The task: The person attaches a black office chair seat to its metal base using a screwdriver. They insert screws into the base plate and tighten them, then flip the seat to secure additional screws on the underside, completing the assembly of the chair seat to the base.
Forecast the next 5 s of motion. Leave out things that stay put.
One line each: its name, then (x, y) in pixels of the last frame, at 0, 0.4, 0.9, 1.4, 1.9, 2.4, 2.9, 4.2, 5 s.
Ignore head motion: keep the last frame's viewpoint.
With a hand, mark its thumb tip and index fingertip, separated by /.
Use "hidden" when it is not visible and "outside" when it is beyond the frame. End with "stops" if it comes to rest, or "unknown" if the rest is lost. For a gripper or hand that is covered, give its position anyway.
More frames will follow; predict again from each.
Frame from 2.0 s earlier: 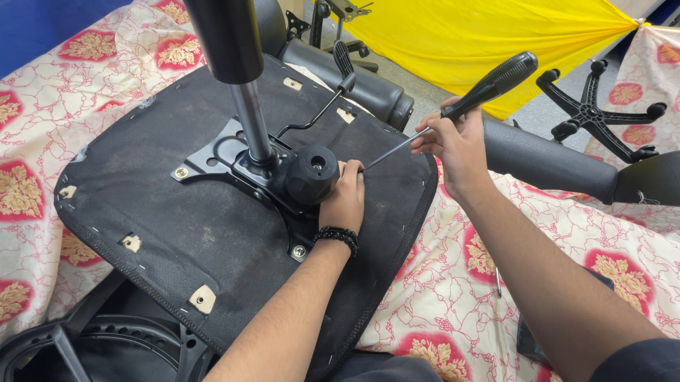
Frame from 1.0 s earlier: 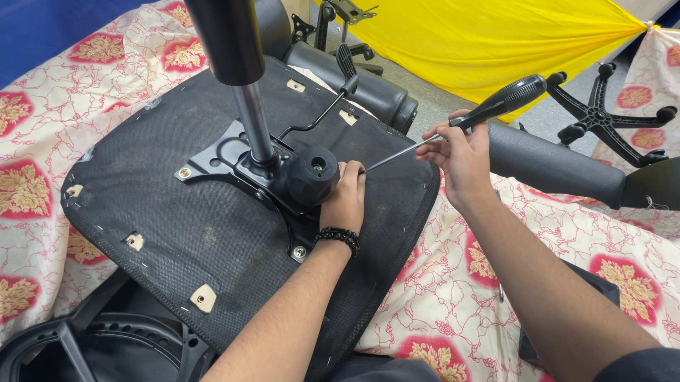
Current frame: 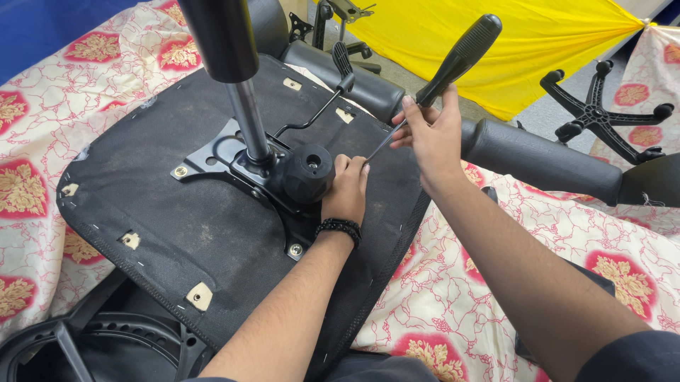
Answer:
long black-handled flathead screwdriver: (425, 98) (430, 98) (436, 107) (434, 97) (430, 96) (422, 89) (418, 88) (428, 93) (433, 101)
right hand: (407, 102)/(432, 77) (435, 93)/(428, 94) (428, 100)/(445, 90) (425, 90)/(433, 85) (426, 82)/(427, 83) (411, 72)/(421, 72) (424, 85)/(416, 82) (423, 86)/(433, 73) (426, 94)/(428, 96)

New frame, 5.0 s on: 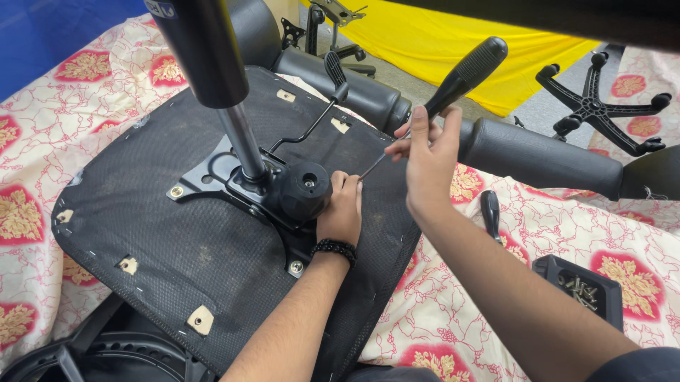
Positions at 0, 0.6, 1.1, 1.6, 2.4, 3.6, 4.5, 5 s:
long black-handled flathead screwdriver: (427, 114) (424, 113) (424, 111) (416, 105) (417, 104) (424, 111) (430, 111) (420, 111)
right hand: (419, 108)/(422, 109) (409, 102)/(426, 88) (424, 97)/(428, 89) (423, 91)/(413, 91) (423, 95)/(417, 91) (424, 101)/(424, 98) (432, 101)/(430, 99) (416, 102)/(420, 101)

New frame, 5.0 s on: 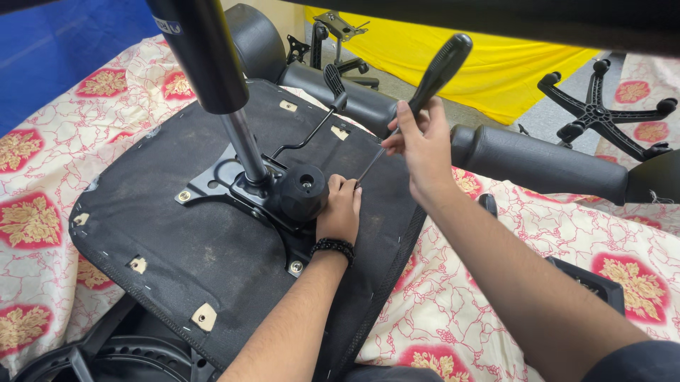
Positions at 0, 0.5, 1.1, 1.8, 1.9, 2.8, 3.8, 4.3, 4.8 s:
long black-handled flathead screwdriver: (409, 114) (415, 116) (417, 116) (425, 125) (428, 127) (468, 226) (466, 244) (445, 201) (445, 201)
short black-handled Phillips screwdriver: (488, 205) (488, 205) (488, 205) (488, 205) (488, 205) (488, 205) (488, 205) (488, 205) (481, 243)
right hand: (404, 106)/(409, 105) (410, 103)/(414, 101) (419, 107)/(410, 108) (423, 112)/(423, 113) (428, 114)/(428, 115) (459, 216)/(468, 225) (452, 235)/(471, 235) (494, 232)/(517, 229) (482, 247)/(491, 249)

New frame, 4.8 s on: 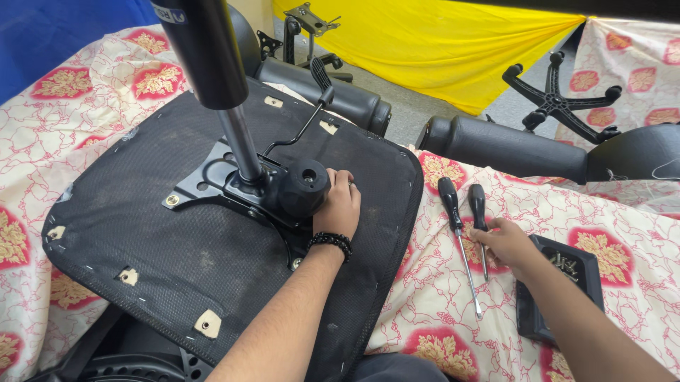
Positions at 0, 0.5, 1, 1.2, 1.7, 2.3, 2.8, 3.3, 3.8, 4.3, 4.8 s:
short black-handled Phillips screwdriver: (480, 226) (396, 185) (365, 144) (353, 138) (356, 131) (363, 128) (361, 125) (361, 118) (364, 116) (370, 116) (369, 110)
right hand: (473, 231)/(482, 233) (460, 173)/(459, 176) (401, 144)/(421, 133) (385, 143)/(403, 135) (375, 150)/(388, 138) (373, 151)/(378, 146) (394, 124)/(381, 125) (372, 127)/(372, 128) (378, 110)/(377, 107) (404, 77)/(396, 90) (388, 68)/(393, 79)

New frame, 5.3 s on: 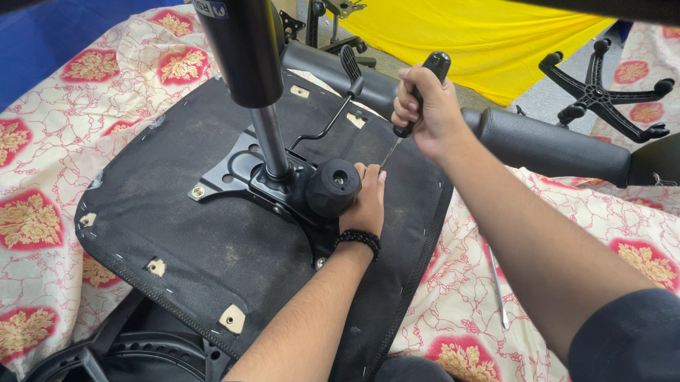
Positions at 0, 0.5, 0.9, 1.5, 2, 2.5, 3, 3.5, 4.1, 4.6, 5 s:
short black-handled Phillips screwdriver: (412, 110) (424, 112) (424, 113) (424, 111) (421, 118) (432, 122) (435, 122) (430, 120) (432, 120) (473, 124) (524, 221)
left hand: (385, 173)/(379, 174) (384, 175)/(379, 175) (382, 182)/(379, 174) (382, 180)/(379, 176) (382, 184)/(378, 174) (383, 183)/(379, 177) (386, 181)/(382, 175) (384, 178)/(380, 174) (384, 181)/(382, 174) (388, 203)/(381, 171) (383, 267)/(383, 237)
right hand: (405, 68)/(419, 90) (432, 66)/(435, 76) (411, 75)/(422, 77) (412, 65)/(418, 80) (407, 89)/(414, 89) (429, 79)/(433, 99) (430, 85)/(442, 91) (404, 107)/(420, 121) (417, 96)/(410, 116) (461, 98)/(469, 103) (506, 201)/(514, 200)

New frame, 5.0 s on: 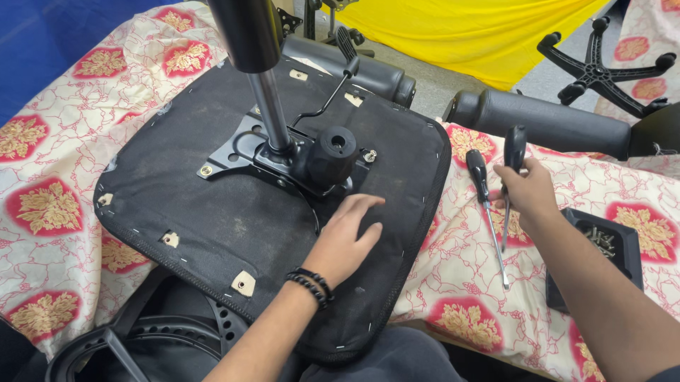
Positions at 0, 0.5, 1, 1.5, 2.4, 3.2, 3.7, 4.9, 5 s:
black office chair seat with metal base: (271, 196) (271, 196) (271, 202) (277, 170) (276, 181) (286, 184) (285, 182) (314, 183) (316, 185)
short black-handled Phillips screwdriver: (511, 180) (509, 205) stops
left hand: (377, 226)/(377, 199) (307, 212)/(293, 195) (156, 219)/(143, 208) (121, 182)/(127, 186) (104, 179)/(127, 189) (146, 150)/(145, 170) (147, 157)/(153, 172) (142, 191)/(174, 205) (158, 171)/(169, 189)
right hand: (498, 167)/(506, 167) (490, 200)/(514, 194) (497, 203)/(522, 191) (409, 277)/(411, 275) (366, 299)/(386, 284) (386, 286)/(411, 272) (408, 282)/(421, 265) (480, 197)/(472, 195) (478, 199)/(473, 198)

